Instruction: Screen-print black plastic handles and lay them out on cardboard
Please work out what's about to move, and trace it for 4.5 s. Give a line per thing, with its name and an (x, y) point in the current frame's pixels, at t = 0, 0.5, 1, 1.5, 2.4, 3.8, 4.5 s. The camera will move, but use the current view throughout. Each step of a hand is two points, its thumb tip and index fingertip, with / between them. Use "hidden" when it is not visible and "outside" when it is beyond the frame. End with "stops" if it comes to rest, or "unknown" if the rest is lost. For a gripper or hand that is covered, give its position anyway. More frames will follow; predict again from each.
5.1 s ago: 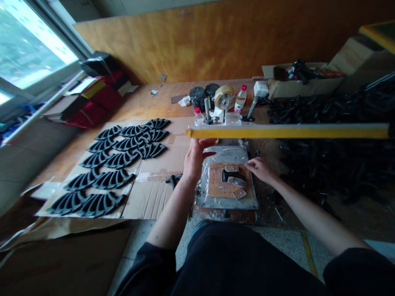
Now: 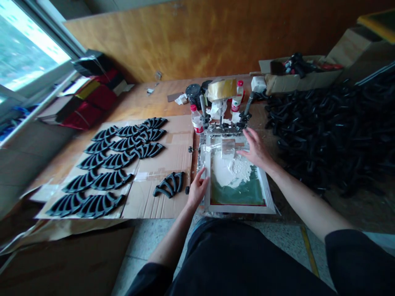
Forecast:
aluminium printing screen with yellow edge: (237, 173) (236, 171) (238, 173) (246, 130) (251, 132) stops
small block squeegee: (228, 148) (229, 174) (227, 148) (228, 117) stops
black plastic handle: (181, 181) (181, 181) (181, 181) (181, 181) (175, 179) (149, 165) (149, 165)
black plastic handle: (174, 183) (174, 183) (174, 183) (174, 183) (167, 182) (144, 166) (144, 166)
black plastic handle: (168, 186) (168, 186) (168, 186) (168, 186) (158, 185) (138, 168) (138, 168)
black plastic handle: (162, 191) (162, 191) (162, 191) (162, 191) (153, 189) (133, 171) (133, 171)
black plastic handle: hidden hidden hidden (229, 172) (182, 178) (155, 166) (155, 166)
left hand: (209, 178)/(205, 170) (209, 178)/(206, 172) (206, 173)/(204, 166) (191, 137)/(202, 134) (158, 188)/(161, 196) (162, 175)/(152, 170) (183, 178)/(175, 176)
right hand: (243, 149)/(242, 136) (235, 178)/(231, 181) (229, 148)/(226, 135) (236, 172)/(239, 172) (172, 190)/(177, 183) (272, 171)/(270, 167) (286, 173)/(292, 175)

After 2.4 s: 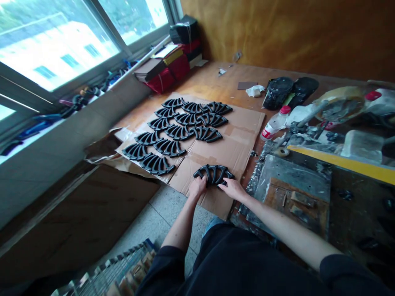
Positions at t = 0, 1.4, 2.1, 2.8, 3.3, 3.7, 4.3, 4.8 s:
aluminium printing screen with yellow edge: (361, 160) (361, 160) (361, 160) (361, 160) outside (318, 213) (352, 219) (345, 220)
black plastic handle: (222, 173) (205, 150) stops
black plastic handle: (215, 173) (201, 149) stops
black plastic handle: (207, 173) (195, 149) stops
black plastic handle: (201, 174) (190, 149) stops
black plastic handle: (228, 177) (210, 153) stops
black plastic handle: hidden hidden hidden outside (305, 211) hidden hidden hidden
left hand: (205, 175)/(203, 183) (213, 165)/(204, 155) (236, 181)/(226, 172) (240, 180)/(237, 176) (324, 154)/(318, 160) (288, 201)/(281, 192) (309, 190)/(304, 189) (300, 191)/(296, 191)
right hand: (219, 185)/(222, 179) (384, 247)/(373, 235) (387, 251)/(390, 256) (385, 257)/(387, 247) (305, 214)/(292, 202) (386, 209)/(376, 199) unknown

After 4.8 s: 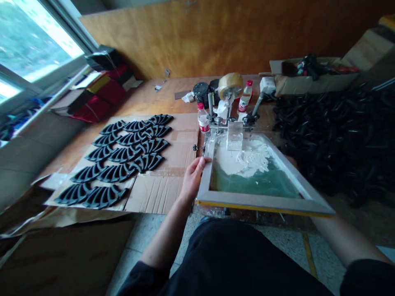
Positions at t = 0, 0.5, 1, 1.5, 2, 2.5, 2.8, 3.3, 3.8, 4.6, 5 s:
aluminium printing screen with yellow edge: (248, 168) (240, 172) (241, 172) (249, 164) (262, 125) (262, 125) (262, 125) (246, 172) (241, 172) (245, 171) (260, 125)
small block squeegee: (235, 136) (232, 163) (234, 184) (236, 113) (236, 113) (236, 113) (236, 113) (236, 113) (233, 172) (235, 114) (235, 114)
black plastic handle: hidden hidden hidden hidden (226, 175) (201, 183) (182, 189) stops
black plastic handle: hidden hidden hidden hidden hidden (270, 168) (246, 168) hidden hidden hidden (234, 172)
left hand: (205, 160)/(211, 162) (212, 177)/(209, 169) (212, 176)/(209, 169) (200, 154)/(209, 155) (226, 175)/(231, 181) unknown
right hand: (272, 151)/(267, 153) (235, 167)/(234, 168) (237, 182)/(230, 182) (273, 127)/(270, 126) (230, 178)/(231, 179) (269, 178)/(269, 173) (250, 169)/(246, 166) unknown

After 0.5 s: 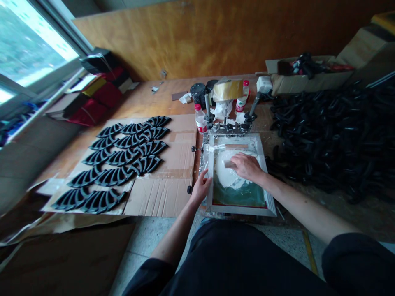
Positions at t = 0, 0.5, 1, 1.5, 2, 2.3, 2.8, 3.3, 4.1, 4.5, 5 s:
aluminium printing screen with yellow edge: (239, 172) (240, 172) (247, 165) (258, 126) (258, 126) (258, 126) (245, 173) (240, 172) (244, 171) (257, 125) (256, 125)
small block squeegee: (230, 164) (232, 184) (232, 114) (232, 114) (232, 114) (232, 114) (232, 114) (231, 172) (232, 114) stops
black plastic handle: hidden hidden hidden (224, 176) (200, 185) (180, 192) stops
black plastic handle: hidden hidden hidden hidden (269, 167) (244, 168) hidden hidden hidden (232, 173) (184, 186)
left hand: (211, 178)/(208, 170) (211, 177)/(208, 170) (198, 156)/(207, 157) (225, 176)/(230, 181) unknown
right hand: (234, 167)/(232, 169) (236, 182)/(229, 183) (270, 127)/(267, 125) (229, 178)/(229, 180) (268, 177)/(268, 172) (248, 168)/(244, 166) unknown

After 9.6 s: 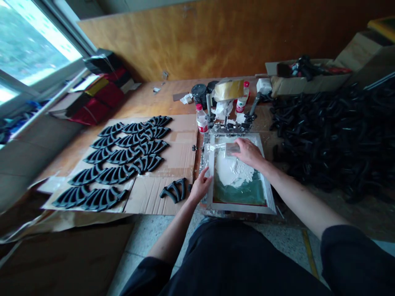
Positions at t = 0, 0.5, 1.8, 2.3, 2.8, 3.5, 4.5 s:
aluminium printing screen with yellow edge: (239, 170) (239, 170) (257, 124) (257, 124) (257, 122) (240, 171) (248, 167)
small block squeegee: (232, 149) (232, 172) (233, 113) (233, 113) (233, 113) (231, 158) (235, 136)
black plastic handle: hidden hidden (199, 186) (166, 194) stops
black plastic handle: hidden hidden hidden (257, 161) (231, 172) hidden hidden
left hand: (212, 177)/(209, 169) (212, 177)/(209, 170) (199, 183)/(204, 187) (171, 189)/(170, 202) (193, 123)/(215, 131) (212, 180)/(210, 173) (195, 157)/(210, 159)
right hand: (233, 155)/(233, 146) (239, 174)/(232, 175) (242, 178)/(239, 175) (261, 163)/(254, 159) (236, 176)/(228, 172) (231, 163)/(230, 162) (264, 126)/(264, 122)

